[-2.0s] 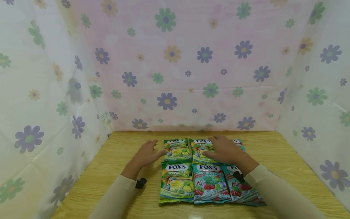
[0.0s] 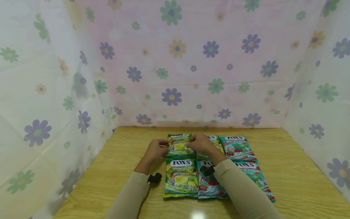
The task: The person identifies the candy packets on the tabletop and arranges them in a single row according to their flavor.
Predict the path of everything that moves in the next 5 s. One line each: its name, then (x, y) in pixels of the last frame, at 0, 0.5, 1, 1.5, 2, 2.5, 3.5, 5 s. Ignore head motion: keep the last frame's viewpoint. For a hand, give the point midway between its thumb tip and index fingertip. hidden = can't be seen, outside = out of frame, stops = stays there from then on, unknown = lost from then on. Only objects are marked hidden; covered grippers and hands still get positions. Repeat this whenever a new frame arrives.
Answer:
green Fox's candy packet: (180, 144) (171, 142) (161, 139) (150, 138) (137, 138) (133, 141) (133, 145) (135, 145)
left hand: (166, 145) (158, 142) (147, 139) (135, 138) (124, 137) (119, 141) (119, 146) (137, 138)
right hand: (183, 144) (175, 140) (165, 140) (153, 141) (141, 144) (133, 148) (132, 150) (145, 147)

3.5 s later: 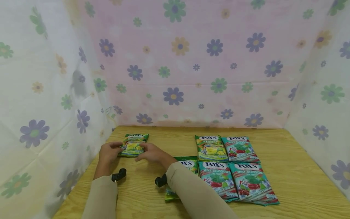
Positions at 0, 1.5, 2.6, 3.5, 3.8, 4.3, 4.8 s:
green Fox's candy packet: (182, 170) (182, 170) (182, 170) (194, 181) (195, 181) (193, 179) (192, 178)
left hand: (119, 146) (137, 138) (164, 148) (167, 165) (168, 170) (167, 171) (165, 176)
right hand: (133, 150) (146, 148) (174, 153) (187, 161) (189, 168) (188, 169) (189, 171)

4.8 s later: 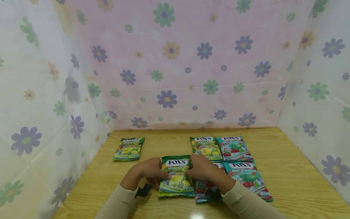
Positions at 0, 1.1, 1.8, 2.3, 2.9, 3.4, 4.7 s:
green Fox's candy packet: (177, 176) (175, 170) (173, 157) (169, 146) (163, 138) (161, 136) (155, 144)
left hand: (160, 178) (162, 164) (159, 153) (156, 141) (150, 135) (147, 135) (140, 143)
right hand: (184, 172) (181, 165) (179, 153) (176, 142) (171, 134) (168, 135) (157, 147)

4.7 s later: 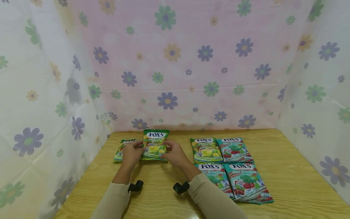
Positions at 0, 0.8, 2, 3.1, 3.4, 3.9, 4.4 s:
left hand: (141, 144) (141, 146) (141, 150) (141, 150) (142, 152) (143, 152) (146, 150)

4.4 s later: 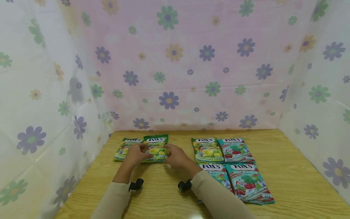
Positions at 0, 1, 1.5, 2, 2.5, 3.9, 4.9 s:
left hand: (147, 150) (172, 141) (187, 136) (193, 137) (193, 144) (191, 148) (189, 145)
right hand: (160, 153) (186, 144) (199, 139) (206, 137) (208, 141) (207, 148) (208, 146)

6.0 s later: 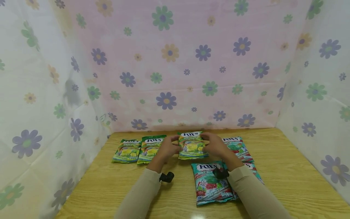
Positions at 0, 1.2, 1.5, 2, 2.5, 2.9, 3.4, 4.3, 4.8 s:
yellow-green Fox's candy packet: (192, 145) (180, 148) (179, 149) (177, 149) stops
left hand: (178, 141) (167, 144) (166, 145) (164, 146) (160, 147) (160, 147) (160, 147) (160, 147) (165, 145)
right hand: (197, 142) (185, 146) (184, 146) (182, 147) (178, 147) (177, 148) (177, 148) (177, 148) (180, 145)

